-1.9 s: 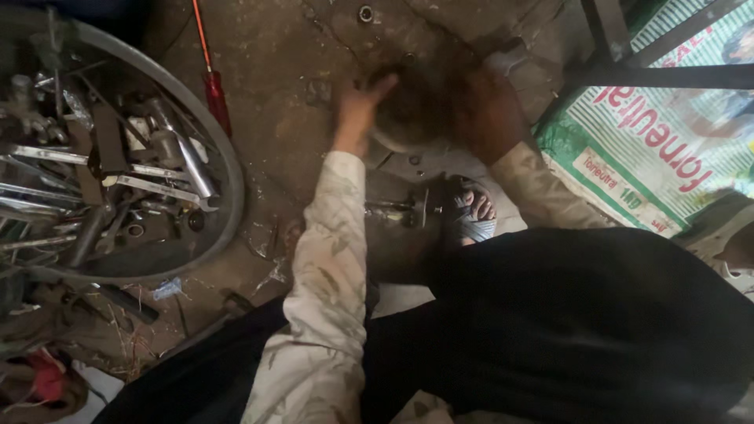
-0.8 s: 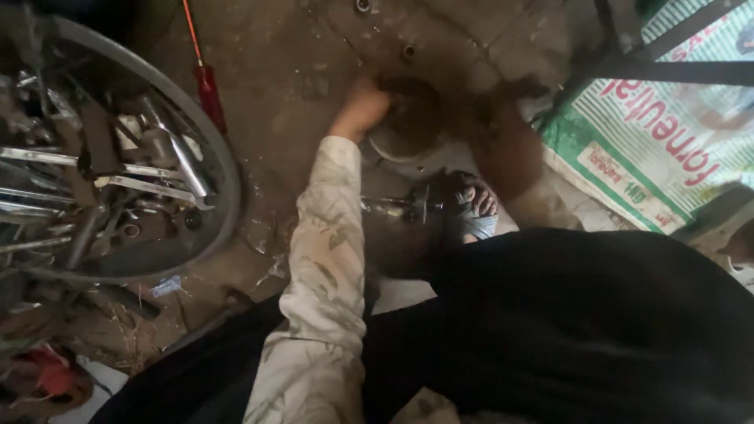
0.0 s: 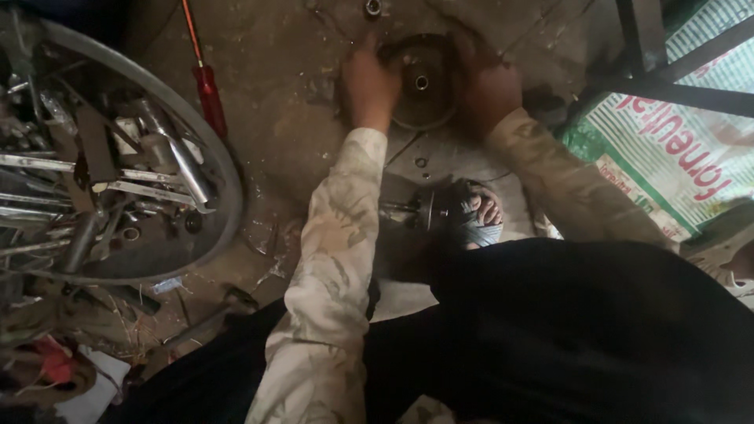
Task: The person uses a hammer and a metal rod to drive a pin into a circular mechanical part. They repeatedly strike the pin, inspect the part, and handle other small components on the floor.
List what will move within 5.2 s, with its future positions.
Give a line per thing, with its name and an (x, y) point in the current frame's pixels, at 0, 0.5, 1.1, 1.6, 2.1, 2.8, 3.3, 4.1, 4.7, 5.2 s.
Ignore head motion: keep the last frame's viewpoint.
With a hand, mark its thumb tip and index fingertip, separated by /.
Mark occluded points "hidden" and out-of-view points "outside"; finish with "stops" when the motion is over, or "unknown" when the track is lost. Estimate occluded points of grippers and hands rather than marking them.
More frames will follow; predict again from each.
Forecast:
round dark metal drum: (422, 82) (435, 81) (428, 76) (431, 72) (432, 77) (432, 77) (432, 77) (432, 77) (417, 77) (420, 99)
heavy steel hammer: (536, 104) (536, 104) (536, 104) (536, 104) (550, 127) (531, 125) (457, 121) (524, 71) (534, 79) (534, 79)
thin metal rod: hidden hidden (367, 30) (410, 52) hidden hidden hidden (434, 37) (377, 47) (384, 54)
left hand: (400, 61)/(380, 39) (417, 38)/(430, 15) (376, 31)/(387, 18) (416, 54)/(427, 49) (428, 83)/(452, 71) (432, 74)/(439, 67) (418, 81)/(433, 60) (435, 43)/(437, 35) (386, 45)/(389, 43) (390, 50)/(398, 43)
right hand: (458, 73)/(456, 34) (451, 60)/(461, 22) (458, 67)/(458, 20) (459, 63)/(460, 15) (516, 122)/(564, 90) (506, 140)/(518, 78) (476, 148)/(484, 82) (509, 88)/(550, 32) (448, 70)/(449, 35) (461, 69)/(453, 40)

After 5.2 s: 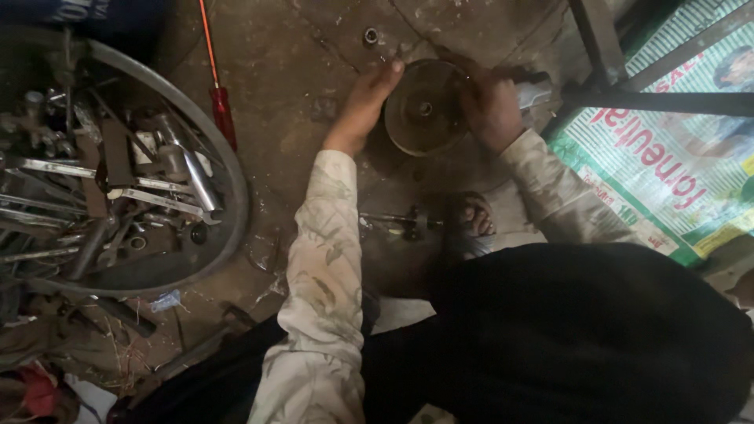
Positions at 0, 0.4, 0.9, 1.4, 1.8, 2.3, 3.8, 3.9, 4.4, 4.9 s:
round dark metal drum: (425, 108) (415, 125) (420, 86) (420, 113) (419, 88) (424, 83) (432, 83) (433, 83) (436, 82) (430, 89)
heavy steel hammer: (527, 94) (527, 94) (527, 94) (527, 94) (527, 94) (527, 94) (527, 94) (527, 94) (527, 94) (541, 85)
thin metal rod: (389, 72) (393, 77) (383, 57) (392, 85) (378, 55) (357, 26) (397, 59) (399, 60) (393, 55) (412, 75)
left hand: (396, 66)/(402, 62) (396, 82)/(386, 72) (393, 70)/(379, 58) (399, 98)/(380, 80) (395, 74)/(371, 61) (382, 45)/(346, 30) (402, 66)/(408, 54) (403, 66)/(408, 57) (400, 60)/(406, 54) (410, 75)/(417, 65)
right hand: (461, 84)/(453, 59) (450, 112)/(450, 88) (452, 67)/(453, 42) (452, 110)/(453, 79) (449, 80)/(446, 42) (445, 74)/(447, 44) (449, 66)/(453, 32) (448, 66)/(453, 33) (451, 68)/(454, 32) (502, 90)/(533, 60)

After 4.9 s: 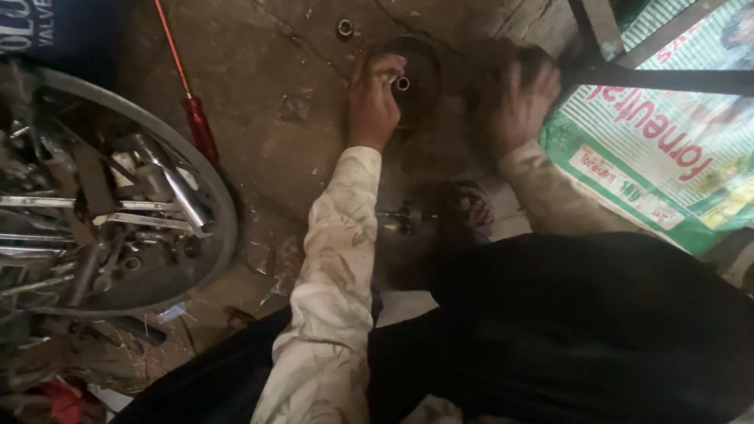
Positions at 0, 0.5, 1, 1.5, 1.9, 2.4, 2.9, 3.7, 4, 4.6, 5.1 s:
round dark metal drum: (408, 82) (408, 82) (408, 82) (408, 82) (408, 82) (408, 82) (391, 87) (385, 115) (385, 93) (390, 93) (394, 89)
heavy steel hammer: (523, 73) (522, 74) (454, 55) (465, 82) (438, 81) (488, 89) (506, 77) stops
thin metal rod: (390, 73) (405, 74) hidden hidden hidden hidden (333, 49) (359, 75) (353, 56) (357, 58) (341, 41)
left hand: (388, 74)/(393, 63) (396, 78)/(407, 66) (397, 83)/(410, 67) (399, 80)/(411, 63) (402, 69)/(414, 49) (400, 87)/(407, 64) (345, 55)/(347, 45) (372, 94)/(352, 76) (373, 76)/(348, 56) (375, 76)/(347, 61) (367, 60)/(337, 39)
right hand: (485, 79)/(514, 46) (503, 93)/(509, 78) (452, 113)/(464, 96) (456, 107)/(458, 83) (434, 113)/(442, 73) (472, 127)/(483, 100) (428, 96)/(440, 55) (426, 104)/(423, 75) (425, 83)/(423, 47) (429, 80)/(428, 50) (429, 75)/(435, 42)

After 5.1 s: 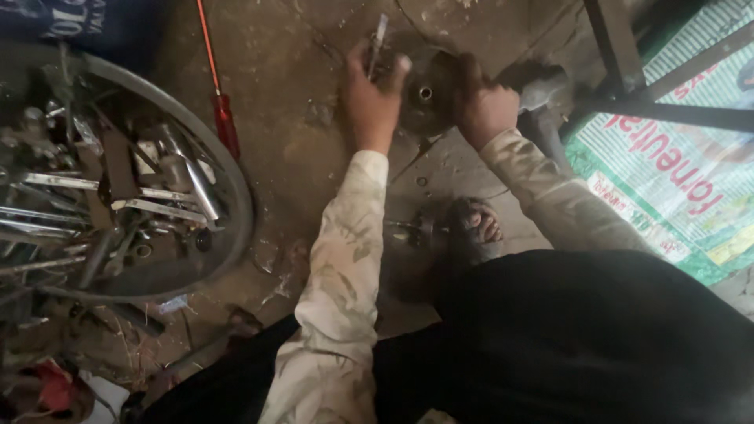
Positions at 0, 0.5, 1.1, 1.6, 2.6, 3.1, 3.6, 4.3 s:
thin metal rod: (377, 45) (393, 63) (391, 64) (423, 73) (423, 62) (421, 59) (416, 59) (420, 66)
left hand: (400, 65)/(373, 43) (399, 65)/(404, 58) (399, 67)/(402, 59) (425, 76)/(432, 72) (421, 70)/(425, 63) (419, 66)/(421, 55) (415, 68)/(423, 60) (423, 74)/(429, 69)
right hand: (458, 85)/(467, 54) (460, 79)/(466, 54) (458, 81)/(467, 51) (457, 84)/(470, 47) (495, 106)/(560, 71) (470, 81)/(460, 39) (470, 84)/(462, 42) (476, 91)/(469, 48)

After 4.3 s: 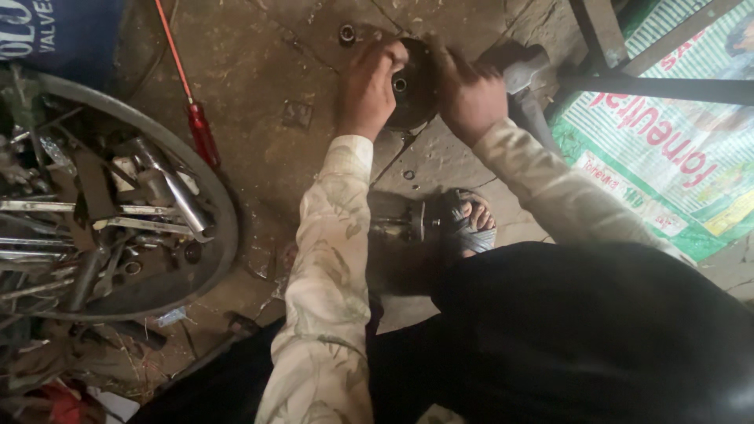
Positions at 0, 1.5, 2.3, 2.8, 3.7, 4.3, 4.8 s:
round dark metal drum: (404, 85) (404, 80) (404, 80) (404, 80) (419, 135) (407, 70) (404, 68)
heavy steel hammer: (520, 73) (442, 60) (480, 103) (500, 81) (511, 80) stops
thin metal rod: (389, 54) (399, 53) (374, 38) (358, 26) (378, 81) (349, 48) (321, 30)
left hand: (393, 62)/(398, 57) (391, 63)/(407, 51) (382, 48)/(390, 37) (386, 52)/(352, 36) (398, 99)/(392, 89) (379, 64)/(358, 59) (341, 49)/(344, 32)
right hand: (449, 76)/(437, 31) (444, 96)/(445, 73) (481, 120)/(502, 72) (474, 96)/(479, 59) (447, 116)/(446, 96) (442, 54)/(441, 31) (438, 59)/(442, 22)

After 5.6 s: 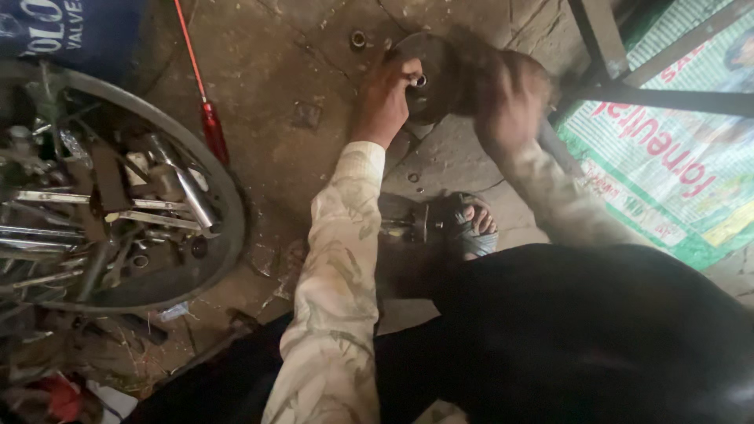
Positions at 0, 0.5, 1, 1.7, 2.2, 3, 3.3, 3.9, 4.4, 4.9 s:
round dark metal drum: (424, 80) (424, 80) (424, 80) (424, 80) (424, 80) (411, 137) (415, 92) (408, 120) (415, 85) (414, 87)
heavy steel hammer: (530, 90) (530, 78) (497, 103) (514, 54) (537, 78) (536, 70) stops
thin metal rod: (411, 74) (422, 75) (430, 52) (422, 58) (372, 32) (379, 81) (376, 47) (374, 68) (367, 31) (345, 20)
left hand: (404, 77)/(415, 71) (407, 78)/(421, 67) (411, 75)/(426, 62) (408, 73)/(421, 62) (399, 56)/(368, 46) (395, 117)/(381, 91) (398, 75)/(373, 54) (398, 93)/(374, 76) (401, 60)/(369, 42) (365, 50)/(347, 22)
right hand: (485, 84)/(495, 48) (505, 127)/(516, 94) (476, 139)/(456, 111) (490, 97)/(495, 108) (523, 102)/(533, 79) (443, 121)/(429, 94) (451, 78)/(443, 47) (447, 112)/(441, 78) (451, 82)/(449, 39) (455, 76)/(450, 31)

